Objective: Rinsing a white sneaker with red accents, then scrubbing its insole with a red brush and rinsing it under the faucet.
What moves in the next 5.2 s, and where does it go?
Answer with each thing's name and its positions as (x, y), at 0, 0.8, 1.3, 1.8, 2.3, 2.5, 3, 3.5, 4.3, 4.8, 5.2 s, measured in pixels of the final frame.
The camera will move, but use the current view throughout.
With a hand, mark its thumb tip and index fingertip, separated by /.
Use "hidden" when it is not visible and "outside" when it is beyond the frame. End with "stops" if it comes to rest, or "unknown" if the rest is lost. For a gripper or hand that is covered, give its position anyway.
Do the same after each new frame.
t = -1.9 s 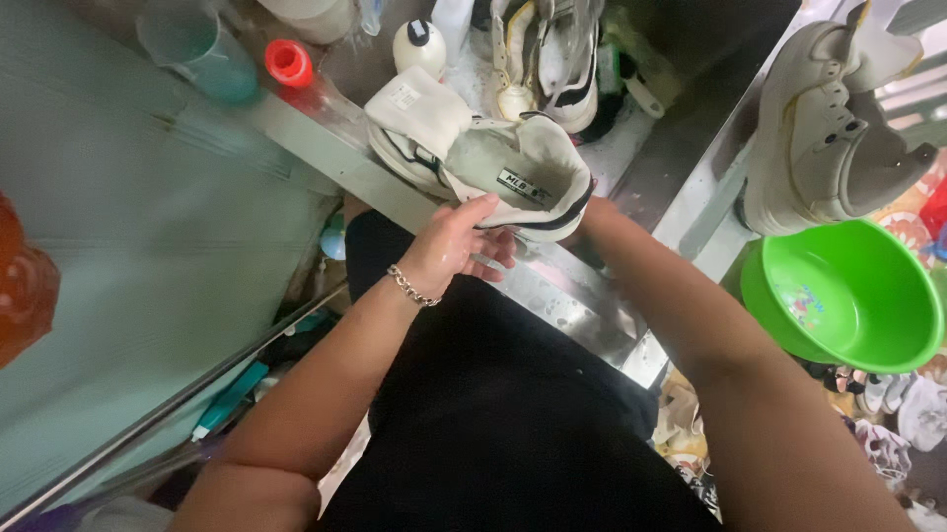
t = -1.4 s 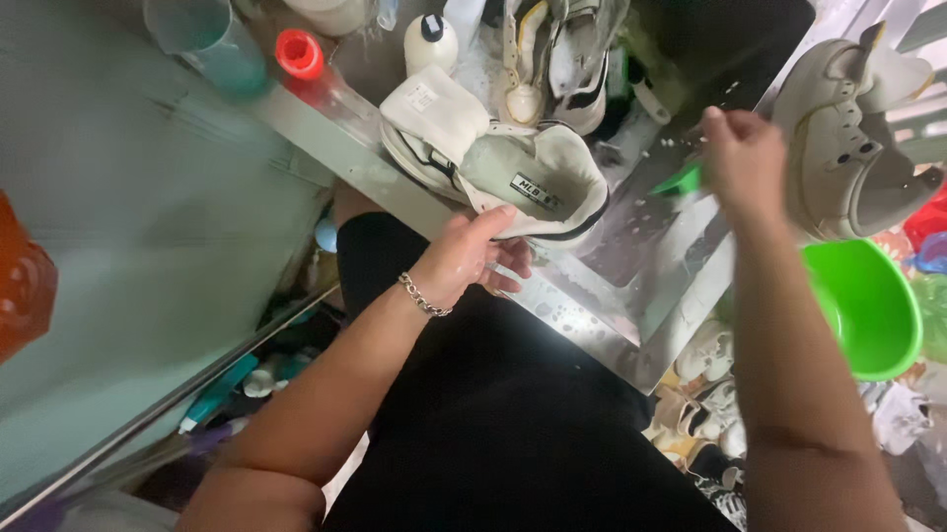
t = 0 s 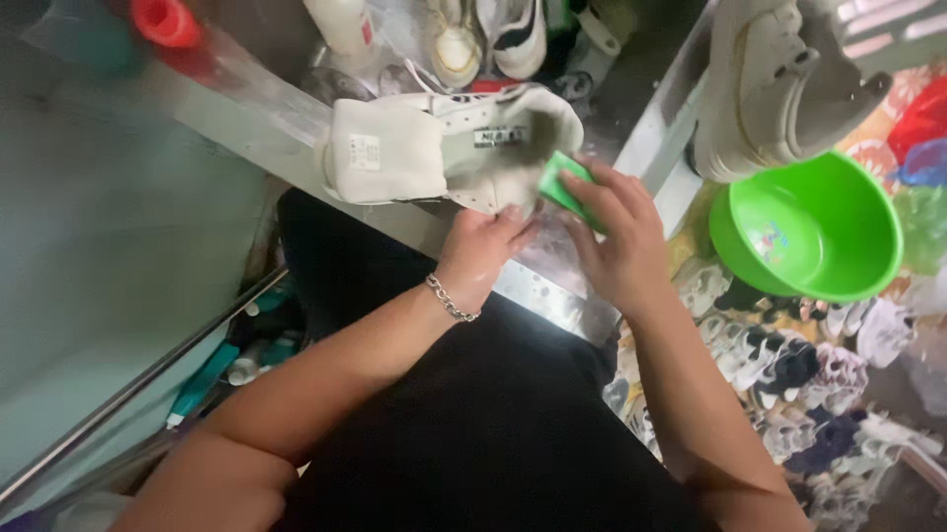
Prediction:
white sneaker with black trim: (451, 148) (459, 153) (461, 142) (456, 155) (443, 150) (423, 144) (421, 163) (425, 162) (444, 157) stops
green scrub brush: (570, 191) (517, 225) (517, 220) (530, 206) hidden hidden hidden (533, 160) (527, 168) (531, 176) (523, 193)
left hand: (524, 207)/(529, 191) (504, 250)/(512, 238) (504, 222)/(505, 216) (514, 237)/(526, 216) (509, 222)/(519, 217) (500, 201)/(513, 199) (506, 210)/(519, 209) (512, 217)/(517, 231) (513, 233)/(519, 251) (520, 246)/(524, 252) (497, 256)/(513, 248)
right hand: (556, 212)/(563, 176) (512, 254)/(515, 227) (518, 247)/(518, 219) (533, 230)/(544, 193) (554, 185)/(562, 185) (552, 175)/(559, 166) (560, 159)/(564, 120) (541, 193)/(540, 184) (541, 203)/(548, 211) (544, 208)/(547, 188) (546, 229)/(543, 236)

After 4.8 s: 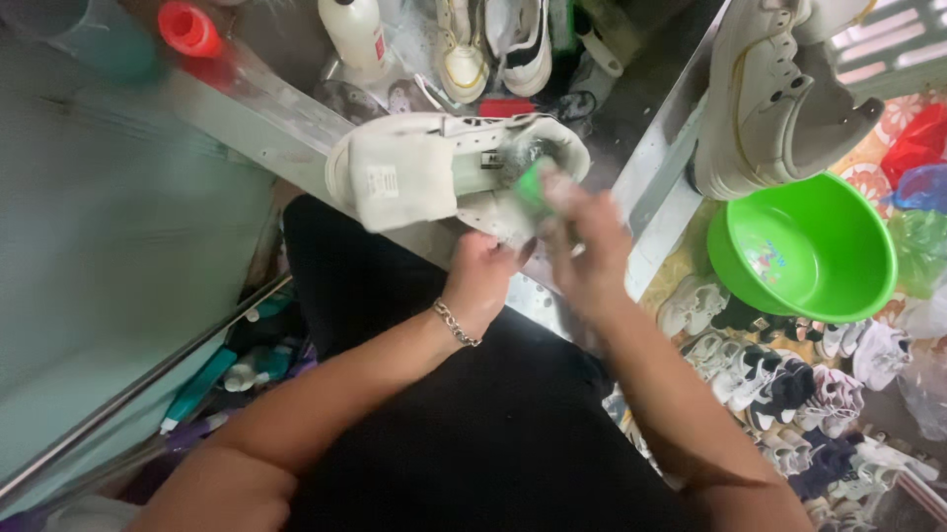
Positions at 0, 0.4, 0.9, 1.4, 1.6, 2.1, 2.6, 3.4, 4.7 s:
white sneaker with black trim: (456, 168) (455, 166) (457, 166) (457, 168) (458, 167) (454, 166) (458, 168) (460, 167) (435, 175)
green scrub brush: (534, 186) (527, 203) (522, 216) (525, 216) (517, 244) (613, 195) (522, 212) (539, 208) (573, 149)
left hand: (521, 255)/(526, 261) (499, 265)/(515, 257) (500, 261)/(504, 270) (508, 271)/(510, 264) (506, 264)/(512, 254) (504, 265)/(517, 225) (507, 260)/(515, 246) (521, 251)/(526, 245) (418, 225)/(429, 232)
right hand: (546, 218)/(550, 199) (548, 238)/(545, 245) (540, 251)/(538, 254) (538, 254)/(537, 257) (522, 271)/(522, 250) (612, 214)/(621, 189) (543, 250)/(535, 219) (548, 251)/(534, 248) (561, 150)/(560, 152)

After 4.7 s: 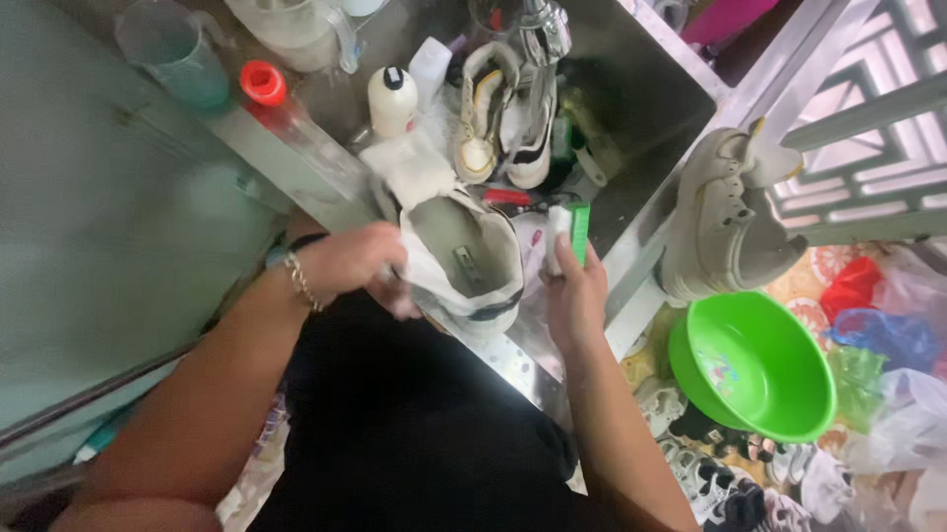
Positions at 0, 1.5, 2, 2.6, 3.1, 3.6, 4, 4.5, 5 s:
white sneaker with black trim: (448, 236) (490, 258) (452, 271) (460, 268) (479, 260) (488, 238) (491, 247) (487, 247) (524, 211)
green scrub brush: (570, 236) (573, 282) (494, 252) (496, 252) (526, 264) (460, 332) (466, 332) (561, 236) (536, 253)
left hand: (425, 276)/(433, 286) (510, 283)/(502, 253) (511, 304)/(517, 264) (517, 301)/(527, 256) (499, 252)/(521, 242) (463, 231)/(500, 230) (454, 238)/(498, 249) (459, 218)/(492, 216) (482, 158)/(522, 165)
right hand: (560, 235)/(558, 237) (596, 245)/(559, 230) (548, 238)/(508, 222) (509, 203)/(527, 225) (550, 212)/(554, 245) (463, 278)/(483, 301) (467, 292)/(478, 310) (596, 208)/(598, 229) (579, 200)/(519, 175)

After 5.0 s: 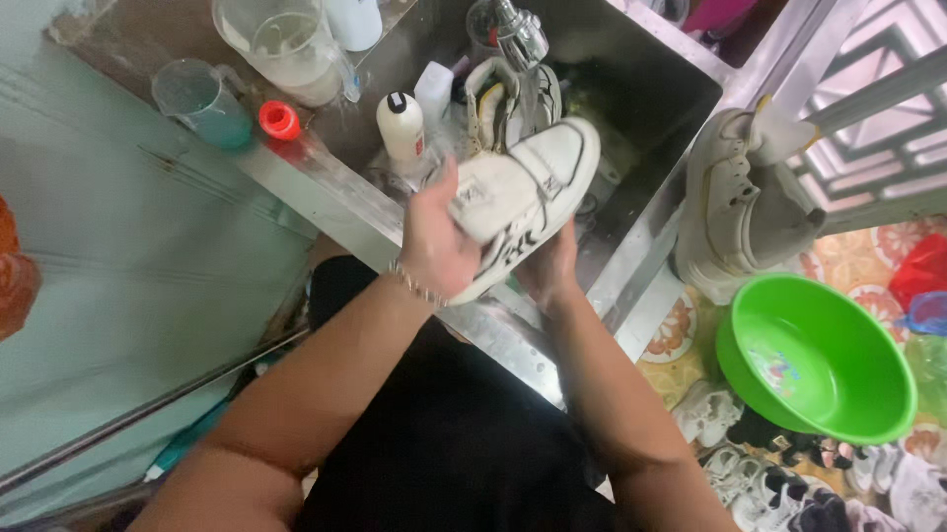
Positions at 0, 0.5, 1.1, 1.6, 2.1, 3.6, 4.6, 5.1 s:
white sneaker with black trim: (511, 204) (529, 153) (566, 120) (573, 114) (566, 119) (521, 144) (520, 155) (510, 133)
green scrub brush: (542, 250) (522, 268) stops
left hand: (460, 155)/(503, 159) (469, 97)/(504, 105) (526, 107)/(508, 92) (552, 74)/(548, 72) (561, 76)/(538, 60) (549, 76)/(546, 67) (564, 74)/(563, 75) (496, 68)/(499, 54)
right hand: (562, 187)/(508, 172) (537, 142)/(536, 142) (556, 131)/(586, 114) (557, 130)/(587, 120) (574, 111)/(582, 116) (536, 124)/(563, 144) (533, 154)/(575, 124) (501, 148)/(530, 89)

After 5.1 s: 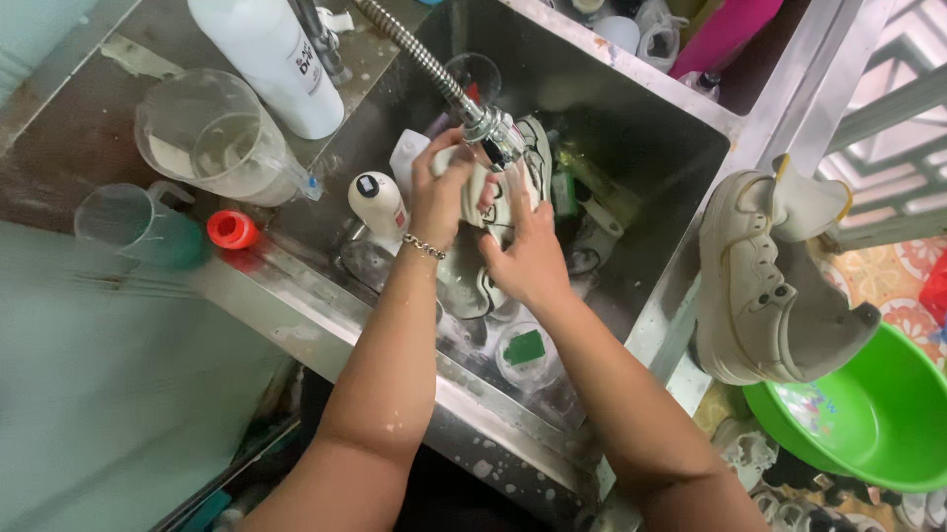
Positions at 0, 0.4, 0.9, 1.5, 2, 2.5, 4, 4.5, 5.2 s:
white sneaker with black trim: (496, 222) (512, 240) (500, 228) (508, 224) (544, 189) (596, 176) (575, 210) (449, 286) (358, 371)
left hand: (473, 154)/(475, 136) (546, 154)/(541, 193) (532, 181)/(520, 103) (523, 185)/(517, 165) (489, 158)/(495, 170) (508, 174)/(517, 183) (446, 116)/(399, 56) (387, 320)/(322, 289) (284, 339)/(306, 272)
right hand: (486, 241)/(513, 171) (524, 242)/(557, 182) (538, 236)/(561, 164) (504, 193)/(589, 153) (561, 161)/(595, 187) (604, 161)/(658, 179) (616, 189)/(609, 205) (500, 283)/(471, 294) (550, 336)/(548, 322)

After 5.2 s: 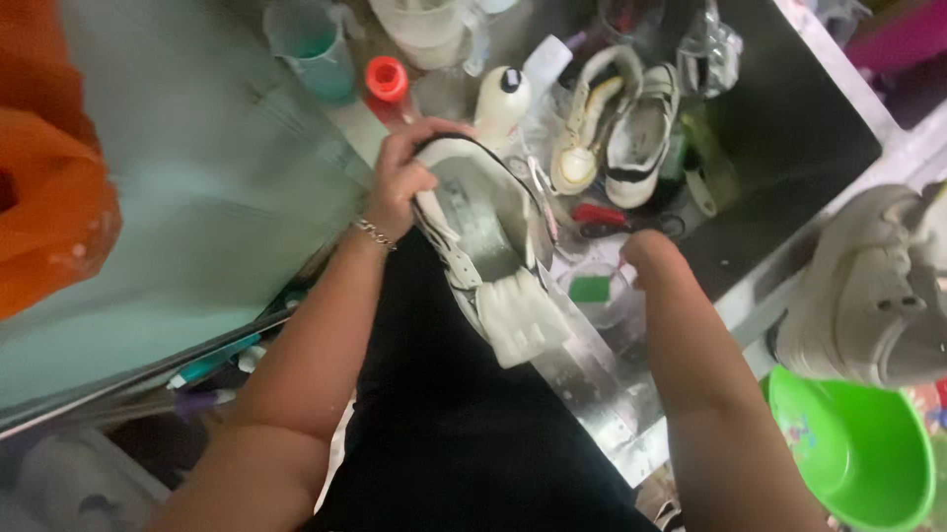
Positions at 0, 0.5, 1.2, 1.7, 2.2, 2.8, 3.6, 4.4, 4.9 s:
white sneaker with black trim: (485, 244) (490, 249) (469, 242) (464, 230) (462, 231) (458, 227) (461, 231) stops
red and white toothbrush: (620, 265) (647, 227) (540, 97) (425, 54) (415, 53) (478, 143) (487, 149) (507, 147) (522, 166)
left hand: (432, 191)/(465, 135) (422, 160)/(464, 139) (349, 151)/(429, 130) (366, 120)/(421, 123) (374, 121)/(418, 125) (368, 122)/(416, 123) (378, 118)/(419, 118) (385, 116)/(420, 120) (385, 112)/(421, 117)
right hand: (626, 282)/(625, 270) (627, 241)/(653, 228) (562, 130)/(578, 120) (479, 58)/(473, 73) (456, 51)/(459, 61) (508, 115)/(497, 139) (554, 143)/(552, 164) (580, 151)/(575, 172) (580, 154)/(573, 171)

